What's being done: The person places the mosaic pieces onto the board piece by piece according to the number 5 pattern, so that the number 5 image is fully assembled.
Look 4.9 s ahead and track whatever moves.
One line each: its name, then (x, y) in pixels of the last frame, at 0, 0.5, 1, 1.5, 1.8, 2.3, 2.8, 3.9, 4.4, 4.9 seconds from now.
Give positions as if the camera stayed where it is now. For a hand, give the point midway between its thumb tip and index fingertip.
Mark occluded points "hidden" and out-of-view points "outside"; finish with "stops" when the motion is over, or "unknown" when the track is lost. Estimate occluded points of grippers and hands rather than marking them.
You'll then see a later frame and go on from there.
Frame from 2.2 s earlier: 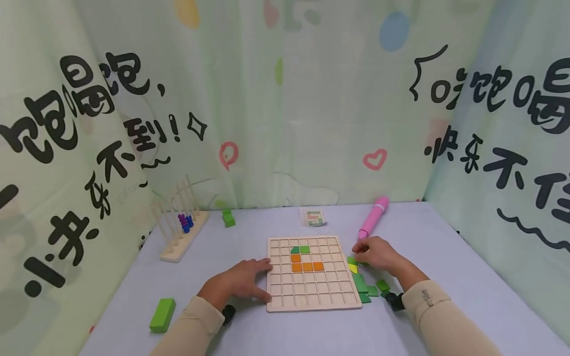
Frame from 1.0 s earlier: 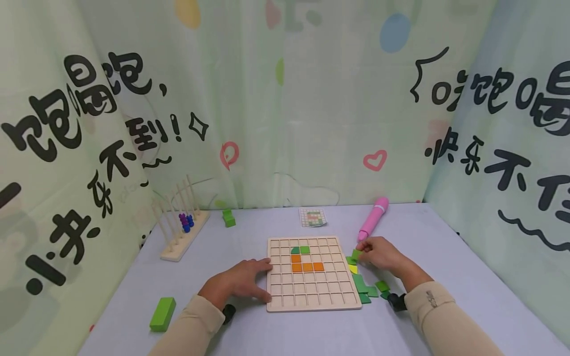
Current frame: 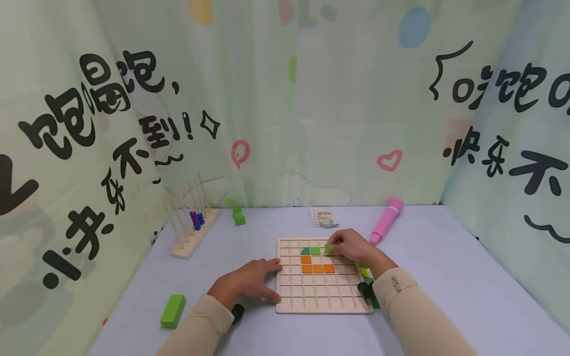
light green square tile: (363, 265) (363, 265) (363, 265) (363, 265) (363, 265) (363, 265) (363, 264) (363, 259) (346, 253) (336, 248)
right hand: (336, 246) (333, 246) (333, 247) (340, 248) (352, 251) (366, 259) (369, 262) (370, 256) (353, 249) (344, 245)

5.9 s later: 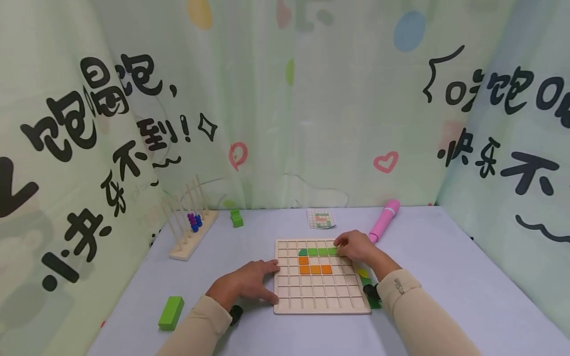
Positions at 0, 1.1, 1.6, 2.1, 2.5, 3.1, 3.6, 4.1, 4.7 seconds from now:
yellow quarter-circle tile: (362, 273) (361, 271) (364, 270) (371, 274) (361, 268) (343, 266) (337, 269) stops
right hand: (343, 247) (366, 270) (368, 270) (377, 274) (367, 267) (349, 264) (344, 266) (344, 266) (365, 274)

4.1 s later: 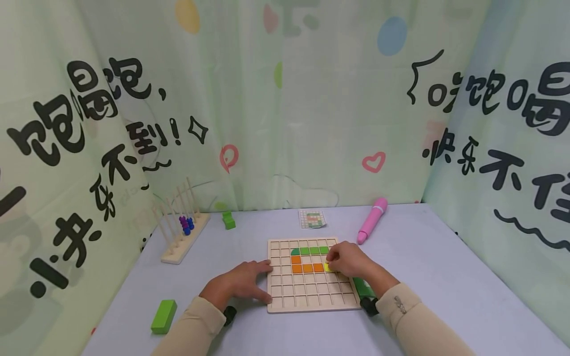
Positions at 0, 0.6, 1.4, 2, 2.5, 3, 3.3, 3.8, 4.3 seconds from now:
green square tile: (360, 285) (360, 285) (360, 285) (364, 286) (341, 277) (332, 276) stops
right hand: (335, 263) (356, 270) (369, 287) (370, 282) (348, 274) (340, 272) (339, 272) (343, 272) (362, 273)

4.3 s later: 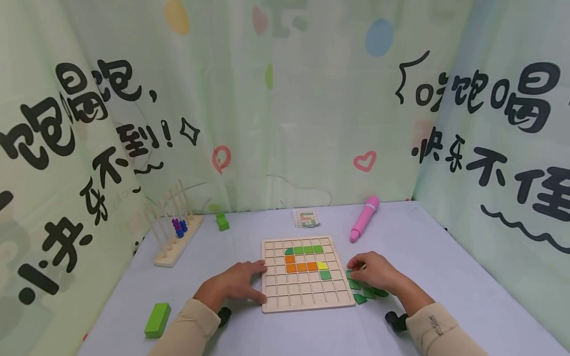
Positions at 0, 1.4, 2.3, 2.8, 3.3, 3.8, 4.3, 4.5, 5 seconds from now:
green square tile: (352, 275) (345, 278) (328, 284) stops
dark green quarter-circle tile: (381, 293) hidden hidden hidden hidden (380, 290) (379, 288) (379, 286) (364, 285)
right hand: (355, 270) (351, 274) (336, 280) (340, 277) (365, 278) (385, 288) (385, 288) (383, 287) (369, 281)

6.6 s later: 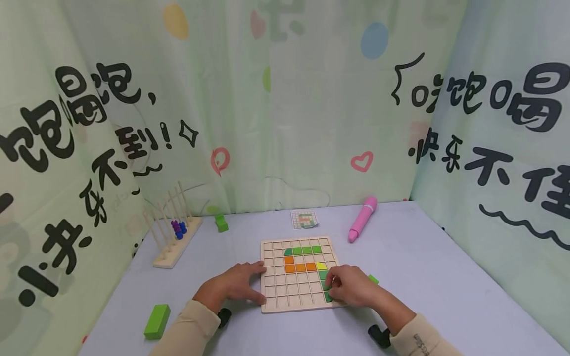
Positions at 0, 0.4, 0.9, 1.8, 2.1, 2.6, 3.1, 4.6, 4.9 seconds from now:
green square tile: (353, 287) (353, 287) (354, 287) (350, 284) (334, 290) (318, 294) stops
right hand: (337, 287) (355, 274) (360, 283) (357, 281) (342, 287) (327, 290) (326, 292) (372, 291) (373, 287)

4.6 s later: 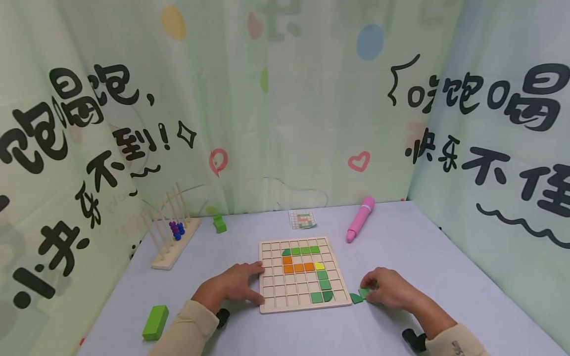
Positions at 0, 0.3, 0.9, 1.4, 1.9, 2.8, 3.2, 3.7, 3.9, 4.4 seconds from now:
green square tile: (364, 293) (362, 288) (338, 288) (311, 291) (303, 296) stops
dark green quarter-circle tile: (356, 299) (356, 299) (356, 299) (356, 299) (356, 299) (356, 299) (356, 299) (353, 295) (355, 294) (344, 282)
right hand: (370, 290) (371, 286) (345, 285) (318, 287) (312, 291) (334, 279) (355, 288) (358, 296) (359, 295) (350, 281)

